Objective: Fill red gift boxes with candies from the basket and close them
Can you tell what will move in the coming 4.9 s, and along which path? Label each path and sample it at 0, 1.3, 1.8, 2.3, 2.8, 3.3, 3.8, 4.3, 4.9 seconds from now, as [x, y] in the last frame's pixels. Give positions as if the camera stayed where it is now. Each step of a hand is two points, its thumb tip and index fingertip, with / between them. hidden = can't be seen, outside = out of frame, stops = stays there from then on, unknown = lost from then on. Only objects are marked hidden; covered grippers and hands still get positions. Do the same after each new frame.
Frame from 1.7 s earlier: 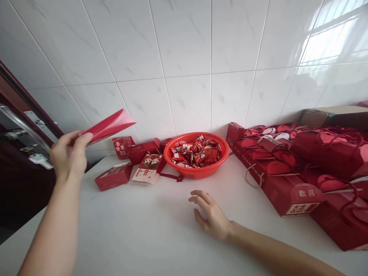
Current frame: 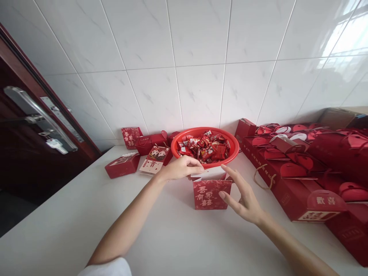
handful of red wrapped candies: hidden hidden hidden [205, 144] [210, 139] [213, 135] [212, 136] [215, 138] [216, 139]
left hand: [208, 171]/[202, 176] [192, 136]/[195, 136] [197, 140]/[199, 140] [203, 140]/[202, 139] [194, 152]/[201, 150] [193, 155]/[193, 156] [196, 142]/[201, 145] [204, 130]/[207, 128] [208, 135]/[210, 128]
right hand: [221, 190]/[220, 168] [208, 142]/[208, 142] [207, 144]/[207, 142] [204, 149]/[207, 144] [209, 145]/[211, 139] [210, 138]/[211, 137] [209, 136]/[210, 138] [212, 133]/[214, 135] [212, 134]/[213, 135]

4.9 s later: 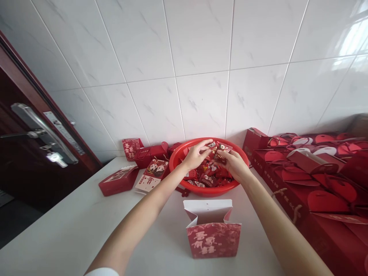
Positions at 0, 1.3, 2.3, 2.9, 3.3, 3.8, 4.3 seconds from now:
handful of red wrapped candies: [221, 154] [226, 153] [225, 154] [225, 154] [224, 153] [227, 152] [230, 151]
left hand: [211, 150]/[214, 141] [202, 170]/[205, 166] [200, 168]/[203, 166] [201, 156]/[204, 158] [206, 147]/[209, 141] [213, 147]/[214, 145] [211, 171]/[216, 160]
right hand: [215, 150]/[217, 150] [220, 146]/[221, 146] [219, 147]/[220, 148] [219, 148]/[221, 148] [218, 148]/[219, 148] [219, 150]/[222, 147] [221, 148]/[227, 148]

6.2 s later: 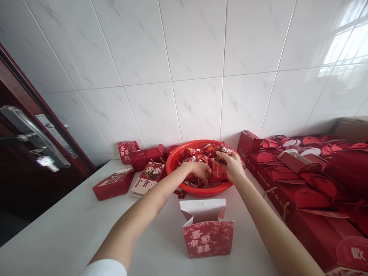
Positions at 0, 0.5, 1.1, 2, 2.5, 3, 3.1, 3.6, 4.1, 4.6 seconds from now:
red floral gift box: [208, 232] [208, 232] [210, 232] [213, 226] [213, 225] [213, 225] [213, 226] [209, 216] [205, 196] [201, 190]
handful of red wrapped candies: [225, 153] [221, 151] [241, 150] [225, 183] [222, 180] hidden hidden hidden hidden hidden
left hand: [208, 189]/[208, 183] [209, 164]/[209, 154] [211, 211]/[207, 198] [206, 226]/[205, 199] [205, 228]/[205, 197] [205, 227]/[206, 196] [205, 221]/[206, 196] [198, 201]/[206, 195] [185, 177]/[182, 155] [186, 176]/[178, 148]
right hand: [216, 151]/[219, 150] [217, 149]/[220, 148] [224, 159]/[227, 154] [219, 194]/[212, 192] [214, 193]/[215, 189] [209, 199]/[204, 195] [212, 193]/[208, 191] [218, 185]/[213, 171] [210, 178]/[206, 180] [208, 177]/[199, 169]

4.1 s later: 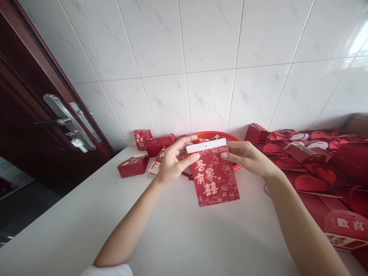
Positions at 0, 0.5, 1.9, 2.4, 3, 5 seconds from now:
red floral gift box: [214, 174] [211, 169] [214, 177] [217, 180] [212, 174] outside
left hand: [200, 155]/[197, 138] [200, 154]/[193, 133] [202, 158]/[200, 153] [203, 159]/[202, 153] [203, 152]/[201, 158] [204, 159]/[204, 163]
right hand: [221, 155]/[217, 159] [220, 154]/[211, 150] [224, 149]/[216, 153] stops

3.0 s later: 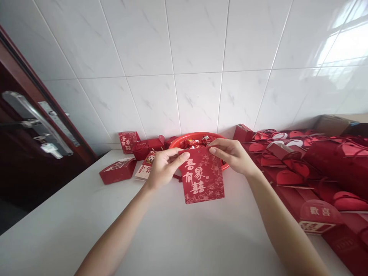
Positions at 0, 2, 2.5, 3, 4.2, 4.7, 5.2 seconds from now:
red floral gift box: [202, 175] outside hidden hidden hidden hidden hidden
red gift box with wedding couple picture: [118, 171] [118, 171] [118, 171] [118, 171] hidden [147, 134] [202, 168]
left hand: [191, 153]/[190, 159] [194, 161]/[194, 164] stops
right hand: [210, 149]/[207, 153] outside unknown

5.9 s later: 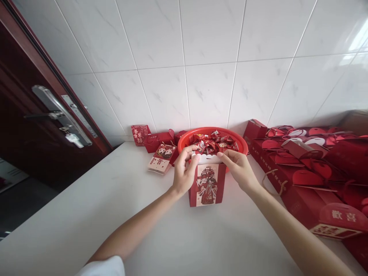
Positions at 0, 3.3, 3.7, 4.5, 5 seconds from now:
handful of red wrapped candies: hidden [228, 150] [226, 147] [227, 137] [226, 137]
left hand: [197, 154]/[198, 149] [217, 164]/[221, 153] [221, 161]/[224, 151] [217, 138]/[218, 131] [218, 134]/[215, 131]
right hand: [216, 151]/[227, 165] [226, 138]/[227, 137] [226, 144]/[225, 138] [234, 139]/[234, 133] [234, 138]/[233, 134]

